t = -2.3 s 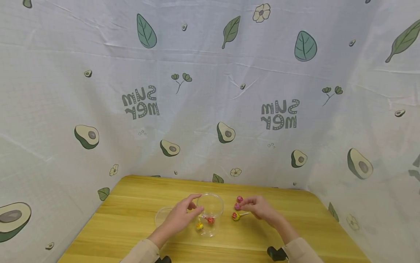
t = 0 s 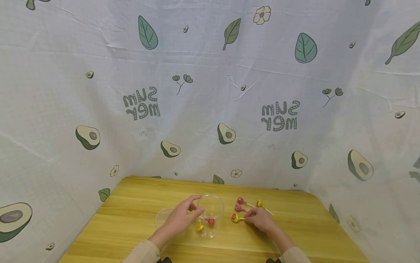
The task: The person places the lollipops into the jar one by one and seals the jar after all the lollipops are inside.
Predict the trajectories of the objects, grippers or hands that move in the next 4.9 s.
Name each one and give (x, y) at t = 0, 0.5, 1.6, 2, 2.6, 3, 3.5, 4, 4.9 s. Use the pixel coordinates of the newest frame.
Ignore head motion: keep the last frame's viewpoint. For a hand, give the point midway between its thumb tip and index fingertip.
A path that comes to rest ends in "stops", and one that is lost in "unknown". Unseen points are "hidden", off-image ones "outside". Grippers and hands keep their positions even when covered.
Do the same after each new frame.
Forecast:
yellow lollipop: (236, 218) (236, 217) (236, 216) (236, 216) (236, 217) (236, 217) (237, 217) (238, 210) (240, 200)
right hand: (254, 222) (255, 224) (256, 225) (256, 225) (256, 226) (256, 226) (257, 226) (259, 220) (260, 207)

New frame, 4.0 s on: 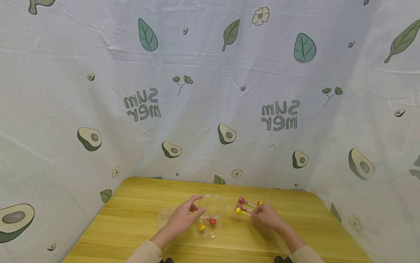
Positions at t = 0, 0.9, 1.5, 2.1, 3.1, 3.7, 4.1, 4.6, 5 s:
yellow lollipop: (239, 210) (241, 200) (237, 197) (230, 194) (218, 196) (210, 201) (209, 207) (209, 217) (209, 222)
right hand: (260, 219) (261, 207) (258, 202) (252, 197) (239, 194) (229, 196) (227, 200) (224, 207) (225, 211)

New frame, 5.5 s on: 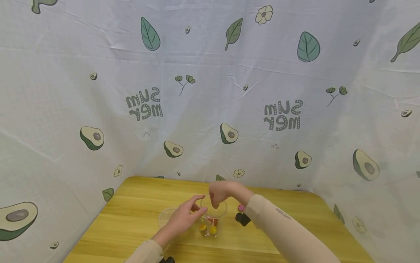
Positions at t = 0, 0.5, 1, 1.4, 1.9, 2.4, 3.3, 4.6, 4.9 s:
right hand: (223, 209) (230, 201) (243, 201) (251, 204) (261, 207) (270, 211) (281, 222) (283, 227) (283, 227)

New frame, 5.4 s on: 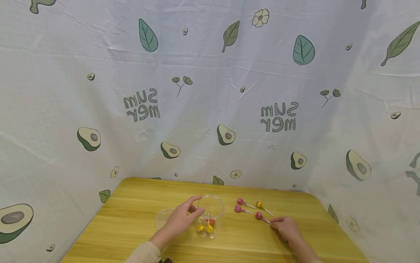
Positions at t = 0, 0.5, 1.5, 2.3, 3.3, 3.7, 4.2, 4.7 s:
pink lollipop: (260, 216) (259, 215) (253, 210) (246, 197) (233, 191) (227, 192) (216, 194) (210, 198)
right hand: (280, 227) (279, 227) (274, 219) (267, 206) (254, 195) (248, 194) (237, 193) (233, 192)

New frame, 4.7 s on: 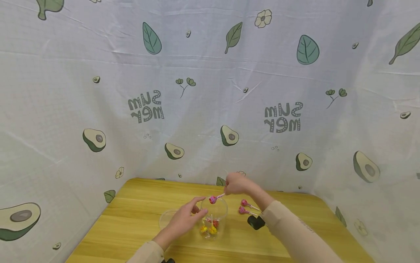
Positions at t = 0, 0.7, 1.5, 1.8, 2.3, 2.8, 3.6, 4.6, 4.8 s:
pink lollipop: (213, 199) (208, 208) (212, 215) stops
right hand: (237, 193) (230, 197) (224, 202) (226, 200) (243, 197) (254, 201) (261, 207) (264, 213) (263, 215)

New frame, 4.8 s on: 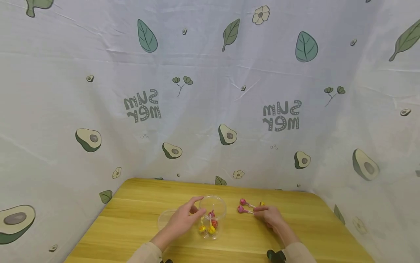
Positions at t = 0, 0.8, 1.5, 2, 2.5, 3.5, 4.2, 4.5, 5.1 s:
pink lollipop: (241, 210) (242, 210) (241, 209) (242, 208) (242, 209) (238, 200) (237, 196) (235, 194) (229, 191)
right hand: (262, 214) (262, 216) (262, 217) (262, 217) (263, 217) (260, 207) (260, 201) (258, 198) (253, 193)

